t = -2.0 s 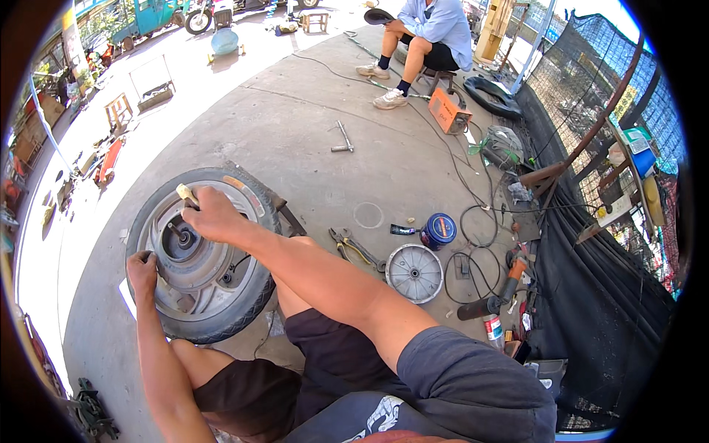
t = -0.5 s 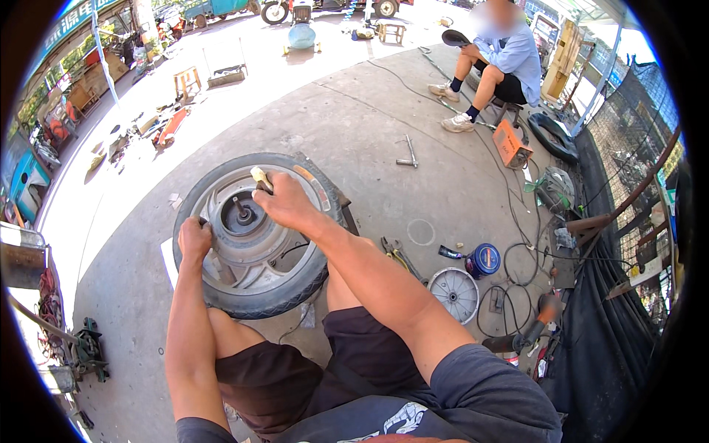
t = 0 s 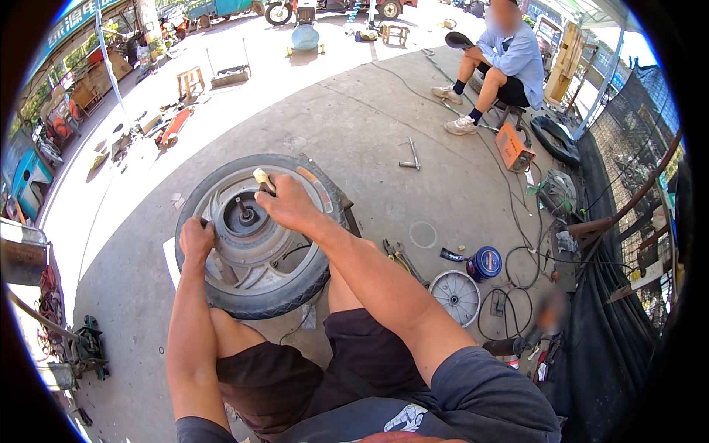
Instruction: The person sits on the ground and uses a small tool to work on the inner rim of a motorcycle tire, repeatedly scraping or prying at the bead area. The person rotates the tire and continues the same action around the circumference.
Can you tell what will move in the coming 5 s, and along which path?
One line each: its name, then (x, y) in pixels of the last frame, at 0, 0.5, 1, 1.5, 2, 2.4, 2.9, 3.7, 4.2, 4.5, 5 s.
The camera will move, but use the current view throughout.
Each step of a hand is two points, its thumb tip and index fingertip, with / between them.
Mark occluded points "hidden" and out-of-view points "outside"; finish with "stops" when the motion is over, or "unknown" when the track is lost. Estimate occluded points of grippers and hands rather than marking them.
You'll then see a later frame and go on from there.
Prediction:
screwdriver with pale yellow handle: (267, 187) (268, 187) (269, 189) (270, 185) (272, 177) (266, 187) (213, 178) (206, 199) (204, 197) (204, 197) hidden
left hand: (209, 225)/(206, 225) (208, 225)/(207, 224) (210, 225)/(207, 226) (204, 218)/(201, 223) (179, 176)/(184, 177) (191, 189)/(195, 189) (161, 195)/(168, 194) (160, 195)/(167, 191) (162, 195)/(168, 192) (164, 192)/(172, 190) (159, 197)/(165, 195)
right hand: (260, 194)/(267, 191) (260, 195)/(267, 192) (261, 196)/(268, 193) (259, 194)/(268, 191) (265, 170)/(266, 182) (261, 174)/(262, 182) (208, 180)/(215, 175) (203, 201)/(210, 191) (203, 201)/(207, 192) (204, 201)/(202, 194) (201, 203)/(200, 195)

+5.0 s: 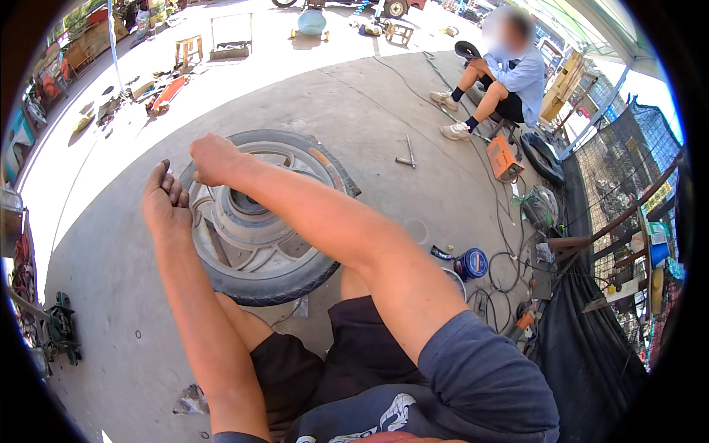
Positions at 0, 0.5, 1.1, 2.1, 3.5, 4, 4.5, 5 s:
right hand: (204, 174)/(204, 165) (198, 176)/(194, 170) (194, 175)/(188, 170) (197, 175)/(195, 172) stops

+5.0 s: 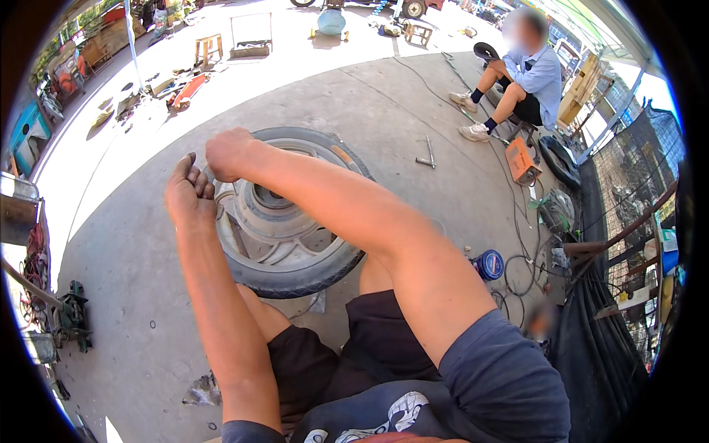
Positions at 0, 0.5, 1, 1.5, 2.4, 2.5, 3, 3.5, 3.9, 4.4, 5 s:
right hand: (227, 168)/(221, 164) (227, 158)/(224, 155) (227, 162)/(232, 155) (224, 168)/(228, 160) (226, 159)/(230, 151) (227, 158)/(231, 150) (231, 161)/(234, 158) (231, 166)/(228, 164) (221, 166)/(225, 161) (227, 167)/(227, 166) (227, 171)/(221, 170)

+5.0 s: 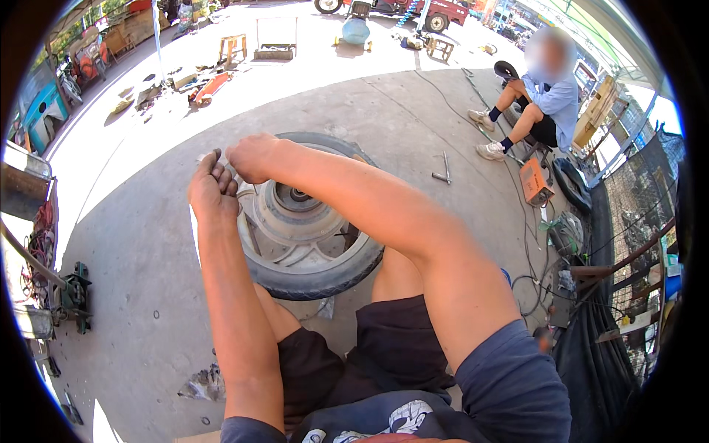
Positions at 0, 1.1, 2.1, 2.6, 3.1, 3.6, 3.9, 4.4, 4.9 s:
left hand: (212, 152)/(218, 151) (214, 150)/(220, 149) (211, 151)/(217, 151) (210, 153)/(217, 151) (210, 152)/(217, 150) (210, 153)/(218, 152) (233, 141)/(242, 143) (329, 168)/(331, 157) (249, 146)/(247, 141)
right hand: (249, 170)/(243, 169) (250, 165)/(253, 158) (250, 167)/(249, 166) (248, 170)/(242, 165) (250, 171)/(244, 168) (238, 165)/(242, 158) (256, 137)/(250, 167) (322, 153)/(298, 155) (368, 149)/(349, 152)

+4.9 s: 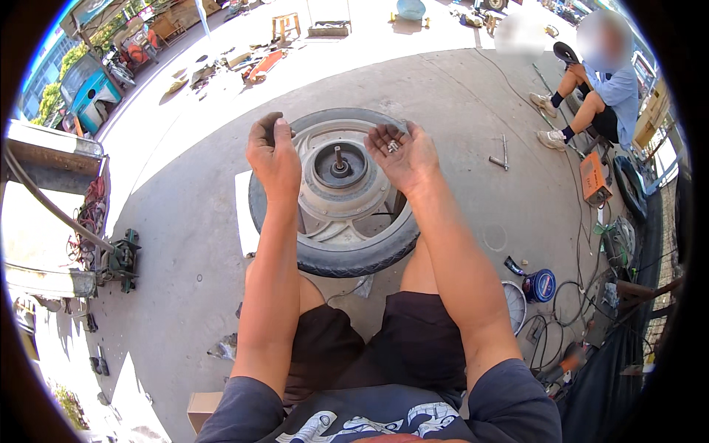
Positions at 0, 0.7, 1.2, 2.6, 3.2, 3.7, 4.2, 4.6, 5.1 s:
left hand: (282, 123)/(281, 118) (267, 113)/(281, 129) (274, 119)/(283, 129) (279, 118)/(274, 134) (284, 114)/(281, 130) (270, 121)/(281, 131) (277, 123)/(277, 133) (268, 121)/(276, 133) (274, 118)/(278, 130)
right hand: (410, 126)/(389, 129) (409, 127)/(404, 132) (410, 128)/(406, 132) (406, 125)/(404, 131) (409, 124)/(406, 131) (403, 126)/(400, 132) stops

